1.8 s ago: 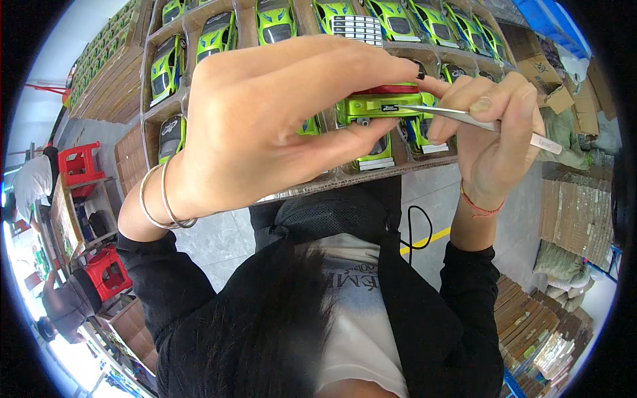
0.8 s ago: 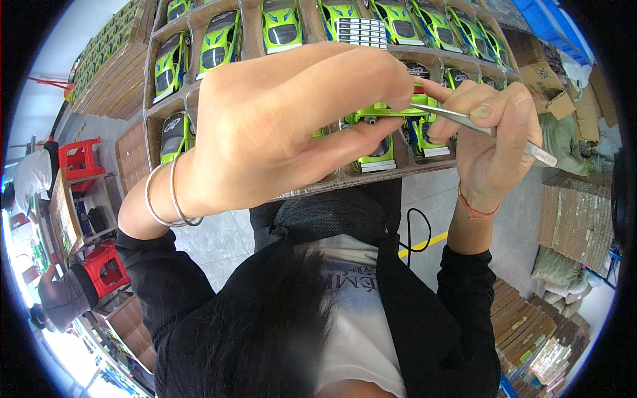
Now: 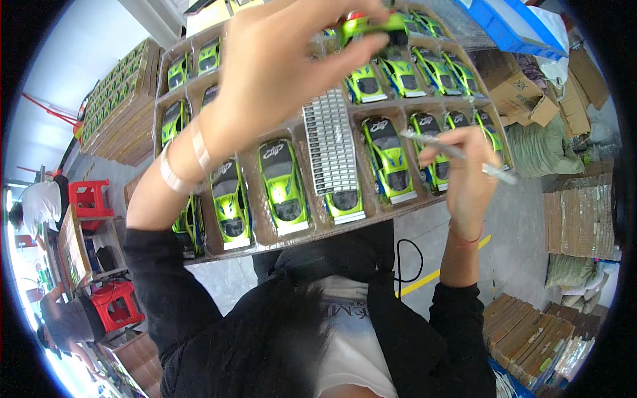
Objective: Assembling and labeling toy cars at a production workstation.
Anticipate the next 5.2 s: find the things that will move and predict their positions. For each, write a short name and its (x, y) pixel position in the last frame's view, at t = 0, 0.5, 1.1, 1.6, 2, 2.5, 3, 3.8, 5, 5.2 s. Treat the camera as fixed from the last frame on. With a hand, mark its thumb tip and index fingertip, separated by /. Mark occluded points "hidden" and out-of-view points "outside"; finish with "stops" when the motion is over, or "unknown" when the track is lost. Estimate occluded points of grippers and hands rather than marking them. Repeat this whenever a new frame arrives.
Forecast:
metal tweezers: (460, 155) (444, 172) (451, 172) (433, 176) (358, 188) (404, 213) (393, 197) (399, 189) (432, 202) (432, 206)
sheet of small black stickers: (329, 141) (329, 141) (329, 141) (329, 141) (329, 157) (332, 167) stops
green toy car: (410, 24) (410, 24) (421, 22) (331, 100) (282, 144) (305, 162) (291, 195) (299, 183) (335, 203) (341, 206)
left hand: (363, 50)/(371, 17) (388, 18)/(387, 8) (419, 18)/(426, 11) (306, 75)/(320, 33) (272, 122)/(270, 78) (296, 154)/(291, 111) (325, 175)/(335, 133) (324, 182)/(334, 127) unknown
right hand: (489, 140)/(449, 142) (436, 150)/(417, 158) (445, 148)/(424, 158) (443, 153)/(412, 171) (359, 205)/(350, 194) (385, 204)/(377, 189) (378, 171)/(362, 190) (388, 157)/(372, 188) (495, 154)/(439, 194) (494, 159)/(438, 197)

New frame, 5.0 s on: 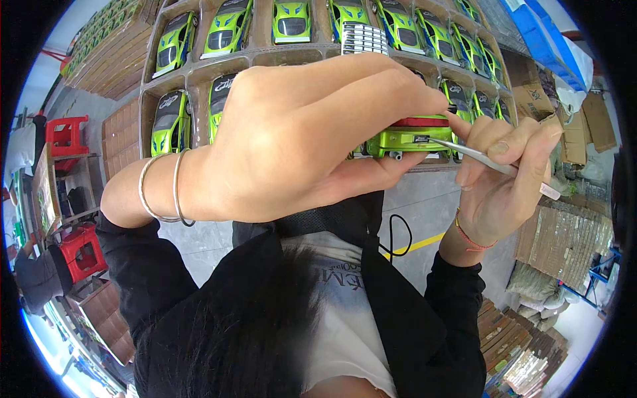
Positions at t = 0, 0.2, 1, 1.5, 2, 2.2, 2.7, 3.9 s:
metal tweezers: (495, 163) (495, 167) (517, 141) (475, 145) (480, 149) (485, 151) (482, 144) (413, 140)
sheet of small black stickers: (364, 44) (364, 44) (364, 44) (364, 44) (364, 44) (364, 44) (364, 44) (369, 81)
green toy car: (409, 129) (411, 139) (461, 13) outside outside outside hidden hidden
green toy car: (468, 10) (468, 10) (468, 10) (468, 10) (473, 17) (482, 19) hidden (289, 82)
right hand: (560, 138)/(506, 157) (559, 142)/(506, 160) (542, 150)/(503, 120) (465, 123)/(461, 115) (470, 129)/(468, 121) (475, 129)/(473, 123) (480, 125)/(468, 125) (406, 141)/(394, 105)

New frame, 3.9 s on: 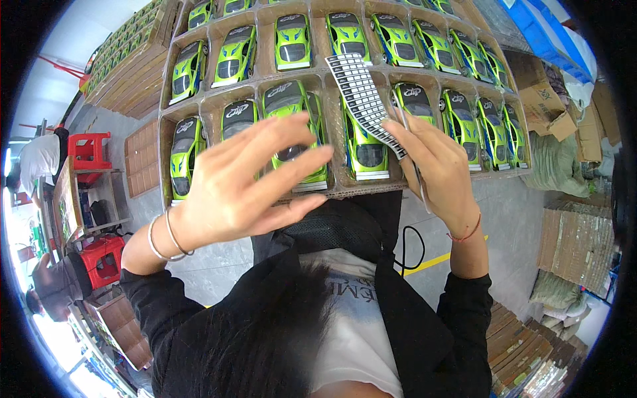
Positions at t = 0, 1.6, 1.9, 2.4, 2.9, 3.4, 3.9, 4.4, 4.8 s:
metal tweezers: (413, 154) (446, 174) (445, 177) (447, 179) (457, 181) (437, 176) (446, 178) (441, 184) (445, 184)
sheet of small black stickers: (362, 101) (392, 151) (385, 155) (386, 158) (376, 147) (397, 161) (391, 162) (389, 168) (389, 168)
left hand: (297, 185)/(324, 149) (367, 148)/(379, 127) (356, 153)/(359, 136) (356, 148)/(347, 139) (345, 132)/(340, 114) (362, 168)/(387, 142) (359, 172)/(377, 147) (354, 163)/(370, 147) (354, 161)/(369, 148)
right hand: (408, 156)/(391, 122) (396, 163)/(414, 148) (395, 163)/(408, 153) (399, 162)/(409, 153) (410, 168)/(420, 146) (398, 169)/(408, 151) (398, 176)/(413, 159) (393, 171)/(408, 158) (405, 166)/(415, 157)

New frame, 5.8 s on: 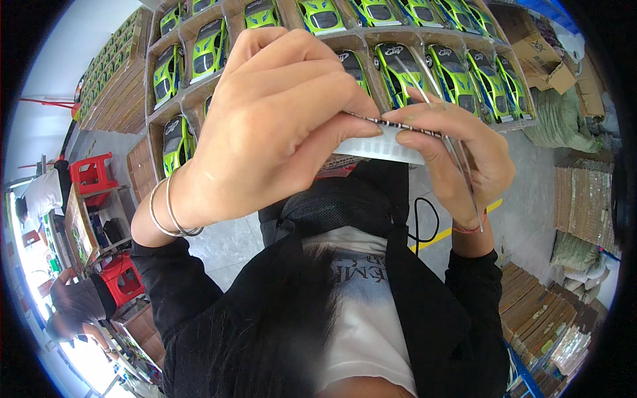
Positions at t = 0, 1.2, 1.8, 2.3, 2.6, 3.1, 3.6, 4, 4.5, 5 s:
metal tweezers: (452, 144) (439, 141) (490, 138) (494, 141) (484, 150) (478, 142) (437, 153) (408, 154) (363, 54) (402, 84)
sheet of small black stickers: (383, 137) (375, 144) (372, 98) (390, 106) (376, 116) (400, 95) (393, 114) (367, 103) (383, 119) (383, 119)
green toy car: (288, 130) (288, 130) (288, 130) (288, 130) (288, 130) (288, 130) (288, 130) (288, 130) (259, 113) (207, 115)
left hand: (345, 130)/(359, 116) (348, 136)/(355, 121) (323, 120)/(320, 36) (314, 96)/(312, 65) (312, 98)/(307, 85) (335, 61)/(359, 32) (353, 85)/(385, 73) (297, 107)/(313, 53) (269, 162)/(268, 99) (203, 133)/(197, 82)
right hand: (395, 140)/(408, 118) (382, 138)/(395, 120) (455, 119)/(473, 111) (467, 125)/(484, 121) (460, 139)/(466, 133) (434, 126)/(455, 106) (415, 156)/(413, 138) (377, 171)/(389, 134) (335, 42)/(323, 56) (363, 77)/(356, 72)

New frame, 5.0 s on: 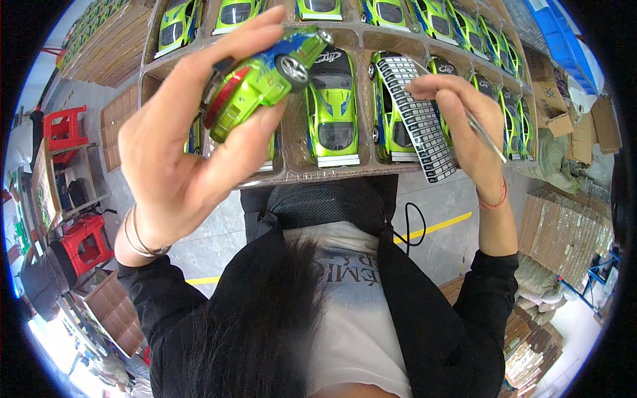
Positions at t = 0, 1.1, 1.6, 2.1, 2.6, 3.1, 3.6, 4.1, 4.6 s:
metal tweezers: (466, 114) (451, 89) (460, 94) (459, 83) (517, 110) (511, 117) (508, 116) (507, 114) (538, 111)
green toy car: (264, 82) (418, 30) (410, 42) (414, 29) (451, 52) (462, 56) (460, 53) (459, 52) (467, 53)
left hand: (247, 105)/(260, 30) (444, 36)/(417, 0) (428, 43)/outside (439, 36)/outside (428, 74)/(455, 26) (435, 73)/(469, 29) (433, 74)/(465, 29) (440, 73)/(455, 38) (430, 74)/(446, 58)
right hand: (431, 94)/(421, 83) (462, 56)/(415, 80) (443, 62)/(431, 87) (459, 58)/(432, 70) (556, 121)/(512, 102) (545, 127)/(503, 103) (546, 123)/(506, 103) (544, 119)/(503, 102) (571, 127)/(523, 87)

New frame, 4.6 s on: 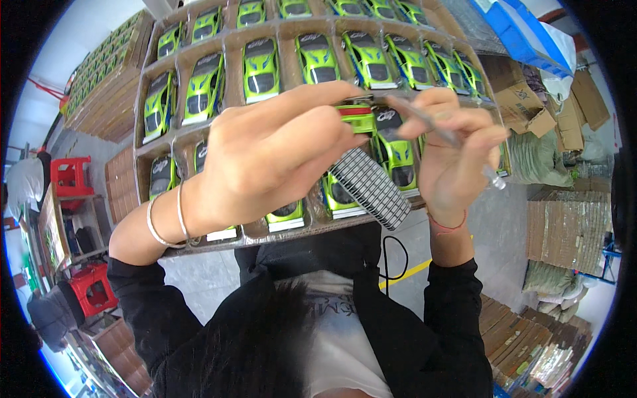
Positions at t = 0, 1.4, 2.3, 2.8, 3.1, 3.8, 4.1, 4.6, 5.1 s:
metal tweezers: (453, 139) (457, 182) (441, 156) (380, 135) (379, 133) (377, 135) (373, 136) (424, 153) (426, 159)
green toy car: (356, 115) (452, 27) hidden hidden hidden hidden hidden hidden hidden
green toy car: (472, 75) (480, 89) (418, 93) (298, 120) (314, 116) (317, 116) (315, 116) (336, 122) (344, 128)
left hand: (335, 142)/(334, 130) (475, 85)/(488, 90) outside (285, 84)/(290, 34) (305, 88)/(302, 54) (309, 94)/(305, 63) (307, 93)/(302, 59) (341, 142)/(340, 83) (343, 146)/(351, 92)
right hand: (499, 140)/(432, 121) (440, 164)/(435, 154) (420, 139)/(402, 141) (346, 122)/(337, 138) (346, 119)/(343, 137) (347, 122)/(347, 139) (342, 125)/(344, 140) (460, 142)/(416, 141) (461, 140)/(420, 148)

